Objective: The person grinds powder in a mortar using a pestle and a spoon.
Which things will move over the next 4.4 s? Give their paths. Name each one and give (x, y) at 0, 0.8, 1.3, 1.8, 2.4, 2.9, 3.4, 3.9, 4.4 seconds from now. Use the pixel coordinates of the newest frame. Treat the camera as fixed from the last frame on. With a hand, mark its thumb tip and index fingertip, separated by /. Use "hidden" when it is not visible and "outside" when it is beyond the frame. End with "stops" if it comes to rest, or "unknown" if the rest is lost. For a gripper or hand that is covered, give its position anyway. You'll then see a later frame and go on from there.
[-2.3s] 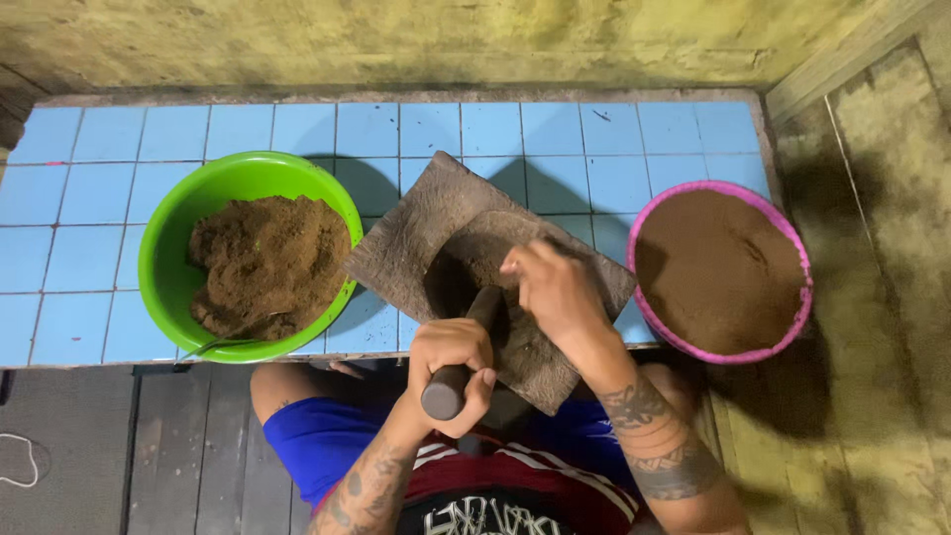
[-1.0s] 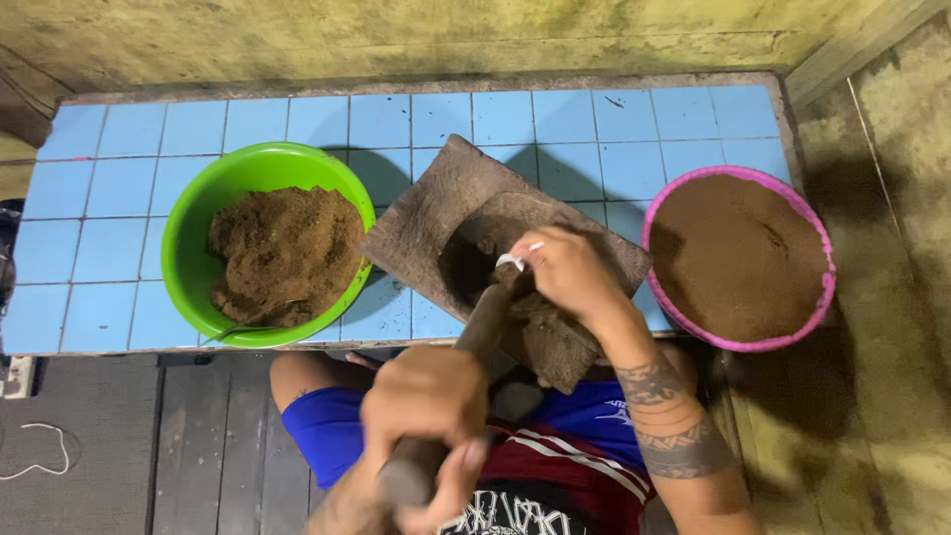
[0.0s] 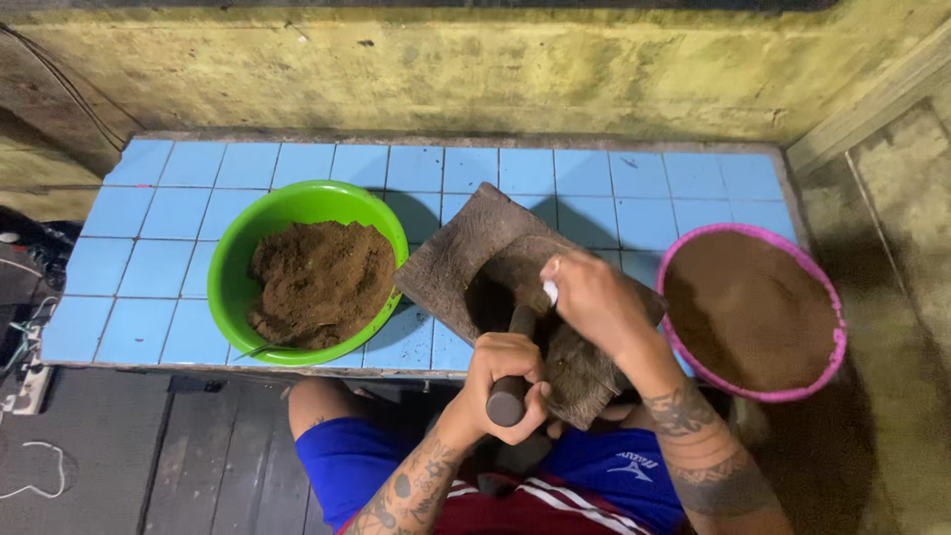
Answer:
dark wooden pestle: (516, 354) (516, 341) (513, 345) (507, 336) (511, 346) (512, 348) (522, 336) (512, 334) (507, 349)
small white plastic spoon: (551, 288) (540, 292) (532, 284) (537, 282) (520, 298) (524, 275) (531, 286) (549, 260) (539, 271)
left hand: (550, 385)/(525, 399) (548, 368)/(518, 383) (559, 363)/(516, 384) (537, 341)/(515, 374) (538, 362)/(516, 384) (528, 396)/(499, 419) (551, 365)/(523, 389) (542, 357)/(517, 374) (532, 395)/(504, 412)
right hand: (563, 270)/(546, 284) (531, 279)/(532, 287) (530, 278)/(530, 293) (535, 279)/(536, 282) (529, 292)/(526, 300) (536, 279)/(515, 270) (536, 273)/(538, 286) (569, 261)/(552, 264) (561, 270)/(544, 272)

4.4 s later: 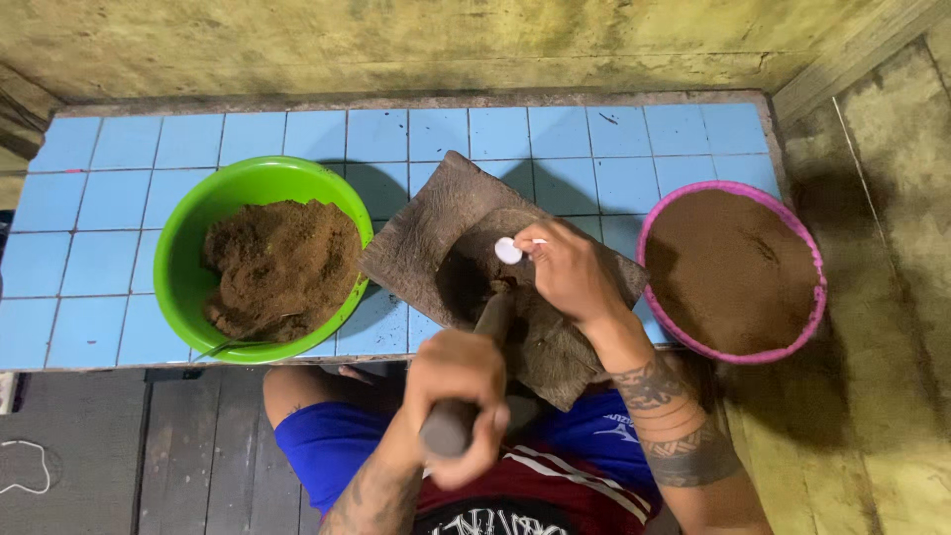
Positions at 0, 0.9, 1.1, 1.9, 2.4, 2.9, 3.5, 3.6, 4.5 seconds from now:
dark wooden pestle: (477, 357) (486, 332) (470, 378) (488, 345) (467, 353) (473, 328) (475, 331) (477, 328) (473, 361)
small white plastic spoon: (517, 248) (523, 254) (504, 274) (547, 272) (532, 272) (518, 271) (489, 275) (493, 269) (501, 273)
left hand: (506, 409)/(477, 426) (526, 365)/(501, 381) (514, 411)/(478, 448) (529, 382)/(503, 396) (500, 383)/(463, 404) (500, 334)/(476, 366) (509, 351)/(485, 374) (508, 348)/(486, 377) (513, 410)/(479, 431)
right hand: (541, 246)/(522, 249) (522, 245)/(525, 253) (497, 270)/(502, 281) (542, 244)/(549, 267) (517, 255)/(518, 278) (516, 266)/(512, 279) (496, 284)/(493, 282) (505, 266)/(502, 269) (499, 270)/(497, 284)

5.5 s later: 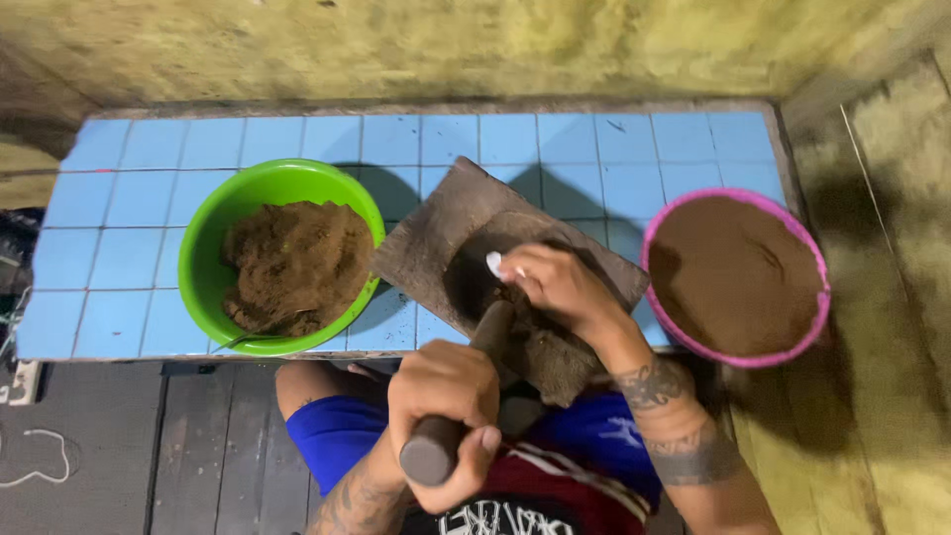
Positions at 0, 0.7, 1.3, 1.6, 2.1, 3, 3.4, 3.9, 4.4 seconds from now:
dark wooden pestle: (468, 374) (463, 378) (472, 346) (453, 367) (475, 331) (472, 330) (475, 353) (462, 360) (489, 331)
small white plastic spoon: (502, 267) (525, 259) (522, 285) (499, 277) (518, 258) (532, 267) (512, 262) (512, 250) (513, 258)
left hand: (502, 429)/(466, 441) (500, 438)/(464, 464) (497, 362)/(476, 388) (453, 439)/(434, 452) (492, 341)/(475, 365) (498, 359)/(475, 374) (504, 416)/(472, 438) (495, 395)/(460, 421) (519, 356)/(496, 375)
right hand: (509, 272)/(501, 271) (527, 251)/(527, 260) (525, 277)/(523, 284) (509, 274)/(501, 277) (529, 264)/(514, 261) (530, 272)/(526, 273) (521, 258)/(517, 268) (537, 264)/(513, 265) (541, 255)/(535, 258)

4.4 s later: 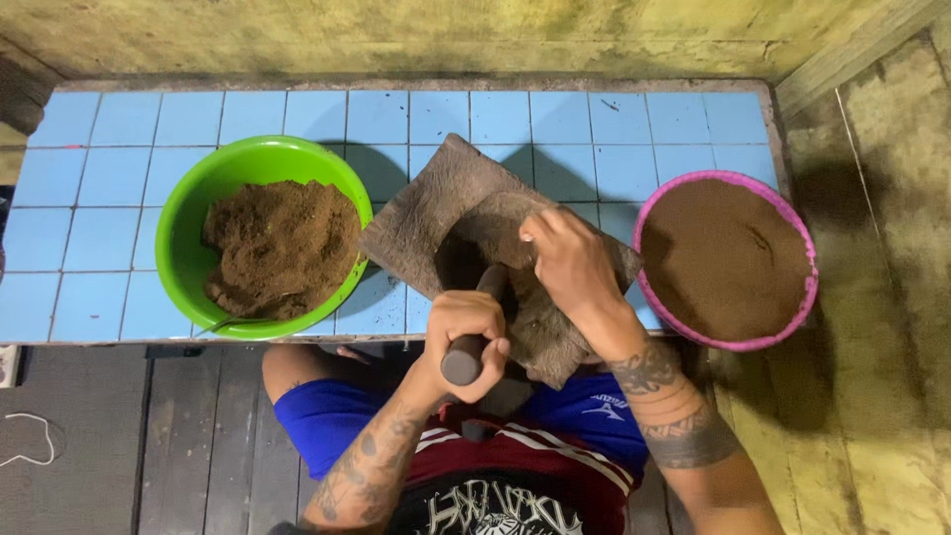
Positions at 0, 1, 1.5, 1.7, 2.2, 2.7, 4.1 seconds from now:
dark wooden pestle: (480, 314) (488, 331) (484, 319) (473, 318) (467, 305) (467, 310) (468, 314)
small white plastic spoon: (504, 240) (505, 259) (510, 255) (511, 254) (509, 243) (501, 234) (514, 245)
left hand: (510, 339)/(487, 358) (517, 363)/(487, 390) (514, 345)/(492, 366) (497, 336)/(482, 362) (490, 329)/(465, 348) (487, 331)/(462, 355) (489, 332)/(467, 361)
right hand: (533, 236)/(527, 239) (512, 253)/(505, 271) (534, 231)/(525, 247) (508, 260)/(518, 271) (505, 245)/(504, 247) (495, 226)/(493, 229) (516, 223)/(502, 240)

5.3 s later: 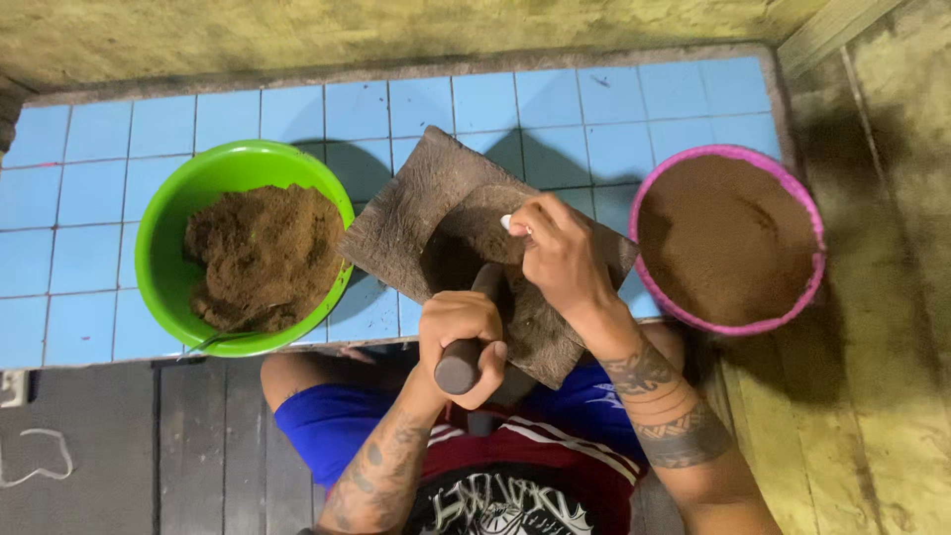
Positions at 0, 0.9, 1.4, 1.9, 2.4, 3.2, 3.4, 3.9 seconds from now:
dark wooden pestle: (474, 320) (453, 325) (429, 357) (438, 315) (472, 332) (460, 326) (455, 330) (457, 334)
small white plastic spoon: (510, 223) (472, 261) (518, 216) (496, 241) (473, 267) (496, 230) (489, 250) (465, 263)
left hand: (506, 338)/(482, 362) (477, 345)/(458, 370) (444, 438)/(423, 452) (451, 336)/(434, 362) (506, 371)/(485, 380) (477, 381)/(456, 396) (483, 354)/(458, 373) (485, 370)/(466, 392)
right hand: (526, 221)/(517, 234) (477, 257)/(473, 265) (535, 214)/(525, 225) (512, 271)/(481, 257) (483, 257)/(476, 267) (536, 244)/(496, 237) (511, 268)/(492, 265) (486, 269)/(469, 261)

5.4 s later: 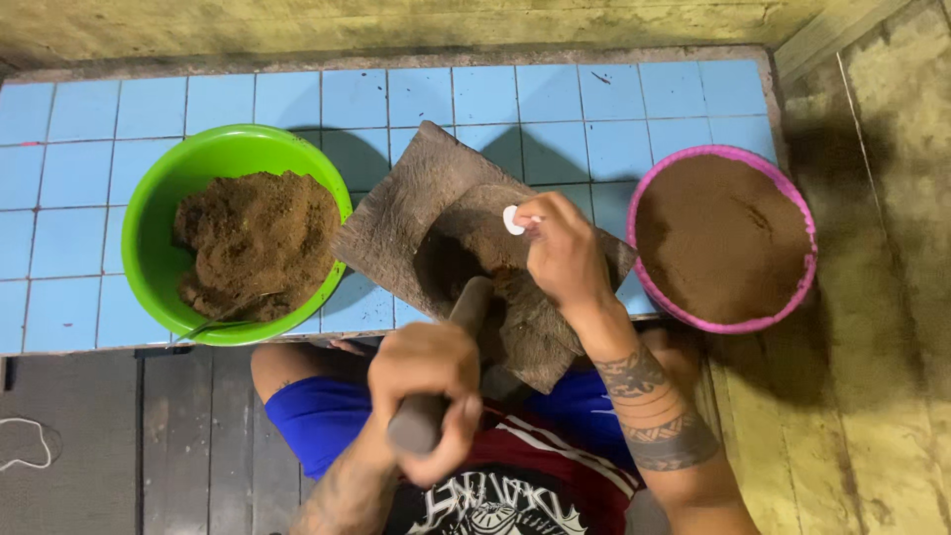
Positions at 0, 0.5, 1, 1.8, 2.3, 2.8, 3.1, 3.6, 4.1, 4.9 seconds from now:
dark wooden pestle: (450, 348) (434, 362) (464, 320) (463, 322) (480, 334) (459, 401) (469, 331) (455, 370) (475, 325) (454, 317)
small white plastic spoon: (519, 220) (486, 249) (472, 249) (490, 226) (472, 252) (496, 231) (495, 231) (489, 234) (502, 227) (525, 231)
left hand: (478, 397)/(455, 418) (469, 411)/(440, 439) (498, 349)/(475, 366) (492, 347)/(466, 363) (523, 394)/(509, 403) (501, 463)/(472, 478) (502, 359)/(474, 380) (507, 410)/(475, 423) (512, 360)/(492, 372) (486, 340)/(463, 360)
right hand: (548, 229)/(523, 218) (488, 242)/(486, 250) (486, 246)/(478, 249) (531, 238)/(486, 238) (504, 248)/(472, 257) (528, 236)/(493, 233) (518, 230)/(497, 233) (493, 227)/(493, 239) (501, 224)/(505, 228) (523, 210)/(524, 218)

